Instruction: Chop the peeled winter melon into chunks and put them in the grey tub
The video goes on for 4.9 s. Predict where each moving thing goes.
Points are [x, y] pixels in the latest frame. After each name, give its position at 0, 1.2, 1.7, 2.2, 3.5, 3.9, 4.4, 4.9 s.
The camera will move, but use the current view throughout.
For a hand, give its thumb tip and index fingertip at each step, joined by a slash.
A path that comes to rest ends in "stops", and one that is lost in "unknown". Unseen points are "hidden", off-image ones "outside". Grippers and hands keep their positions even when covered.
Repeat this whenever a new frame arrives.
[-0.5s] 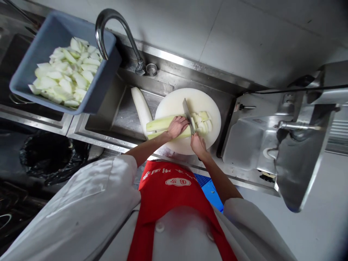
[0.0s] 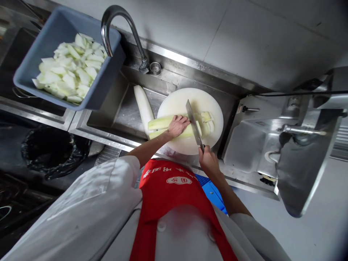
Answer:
steel cleaver: [194, 125] [193, 128] [190, 120] [186, 119] [188, 125] [184, 116] [185, 121] [182, 115]
left hand: [188, 125]/[189, 124] [186, 124]/[187, 125] [186, 124]/[186, 124] [186, 124]/[187, 124] [177, 130]/[178, 123] stops
right hand: [200, 148]/[203, 150] [198, 150]/[201, 153] [194, 142]/[197, 144] [191, 141]/[194, 143] [192, 148]/[195, 151] [186, 136]/[189, 138] [189, 145]/[193, 148] [185, 137]/[188, 139]

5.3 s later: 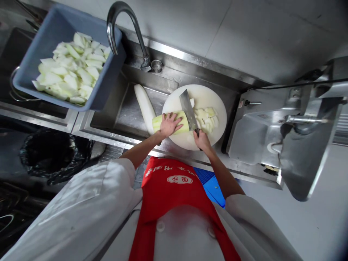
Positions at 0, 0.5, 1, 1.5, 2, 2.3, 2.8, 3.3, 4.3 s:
steel cleaver: [189, 112] [190, 119] [185, 113] [190, 122] [183, 114] [185, 113] [188, 118] [192, 116] [196, 119]
left hand: [183, 125]/[182, 119] [186, 120]/[185, 121] [185, 121]/[185, 121] [184, 120]/[185, 122] [184, 120]/[184, 121] [177, 133]/[178, 116] [180, 134]/[179, 116] [178, 133]/[177, 119] [181, 124]/[182, 118]
right hand: [194, 132]/[196, 134] [195, 141]/[198, 143] [190, 135]/[193, 136] [196, 144]/[199, 147] [187, 134]/[190, 136] [189, 134]/[191, 136] [192, 138]/[194, 139] [197, 137]/[200, 139] [202, 141]/[205, 144]

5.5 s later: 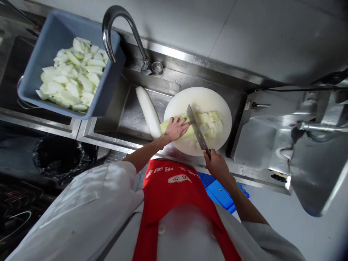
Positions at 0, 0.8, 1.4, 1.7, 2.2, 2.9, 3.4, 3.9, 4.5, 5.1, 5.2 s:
steel cleaver: [197, 129] [189, 116] [191, 123] [188, 117] [192, 126] [187, 118] [191, 128] [184, 117] [192, 121] [196, 131] [194, 127]
left hand: [188, 128]/[191, 124] [188, 128]/[190, 124] [188, 128]/[189, 124] [186, 128]/[187, 125] [186, 126]/[186, 125] [185, 126]/[185, 126] [184, 126]/[185, 126] [185, 126]/[185, 125] [187, 137]/[188, 127] [189, 128]/[190, 127] [189, 128]/[190, 127]
right hand: [205, 153]/[208, 156] [195, 138]/[197, 139] [197, 145]/[200, 147] [193, 138]/[195, 140] [197, 149]/[200, 151] [192, 138]/[194, 140] [197, 152]/[200, 154] [189, 138]/[191, 140] [197, 142]/[199, 144] [203, 155]/[205, 158] [201, 151]/[203, 154]

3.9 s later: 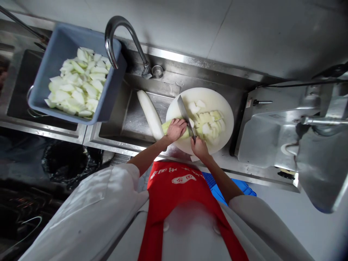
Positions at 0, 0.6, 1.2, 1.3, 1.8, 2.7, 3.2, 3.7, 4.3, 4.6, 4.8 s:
steel cleaver: [185, 117] [193, 121] [198, 131] [196, 127] [193, 120] [190, 118] [195, 131] [189, 122] [187, 117] [189, 117] [193, 127]
left hand: [187, 126]/[187, 126] [190, 137]/[190, 127] [191, 129]/[191, 127] [191, 129]/[192, 127] [190, 128]/[189, 128] stops
right hand: [191, 138]/[193, 140] [199, 142]/[201, 144] [206, 154]/[209, 157] [204, 150]/[207, 153] [200, 142]/[203, 144] [196, 140]/[198, 142] [203, 155]/[205, 158] [196, 145]/[199, 147] [194, 139]/[196, 140] [197, 139]/[199, 141] [201, 150]/[204, 153]

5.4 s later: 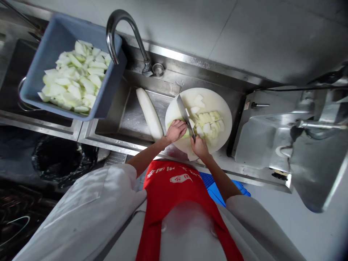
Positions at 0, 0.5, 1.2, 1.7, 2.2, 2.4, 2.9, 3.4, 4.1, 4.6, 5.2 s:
steel cleaver: [185, 117] [194, 132] [187, 115] [190, 128] [188, 118] [189, 128] [183, 118] [188, 115] [188, 125] [152, 117] [80, 92]
bunch of winter melon chunks: hidden hidden hidden hidden hidden hidden hidden [198, 127] [181, 123] [140, 118] [50, 74]
left hand: [188, 127]/[188, 127] [187, 128]/[188, 128] [186, 128]/[186, 129] [186, 129]/[187, 129] [185, 129]/[185, 130] [184, 129]/[185, 130] [185, 129]/[185, 130] [182, 139]/[180, 129] [171, 146]/[171, 138] [180, 148]/[178, 127] [86, 102]/[70, 80]
right hand: [192, 136]/[194, 138] [202, 155]/[205, 158] [194, 138]/[197, 140] [198, 151]/[200, 154] [194, 141]/[197, 143] [197, 152]/[200, 155] [189, 141]/[192, 143] [196, 136]/[199, 138] [211, 141]/[216, 139] [179, 134]/[183, 131] [107, 101]/[109, 94]

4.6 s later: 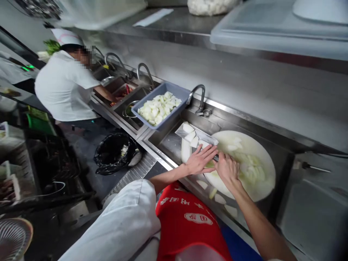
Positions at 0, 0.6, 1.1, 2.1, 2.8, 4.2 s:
steel cleaver: [198, 138] [163, 113] [237, 138] [294, 241] [290, 242] [274, 235]
bunch of winter melon chunks: [191, 136] [154, 102] hidden hidden hidden hidden
small winter melon piece: [202, 184] [202, 184] [202, 184] [222, 179] stops
left hand: [216, 170]/[218, 151] [160, 118]/[160, 106] [181, 167]/[183, 169] [226, 185]/[222, 181] unknown
right hand: [215, 159]/[220, 157] [174, 121]/[177, 118] [242, 167]/[253, 172] outside outside outside

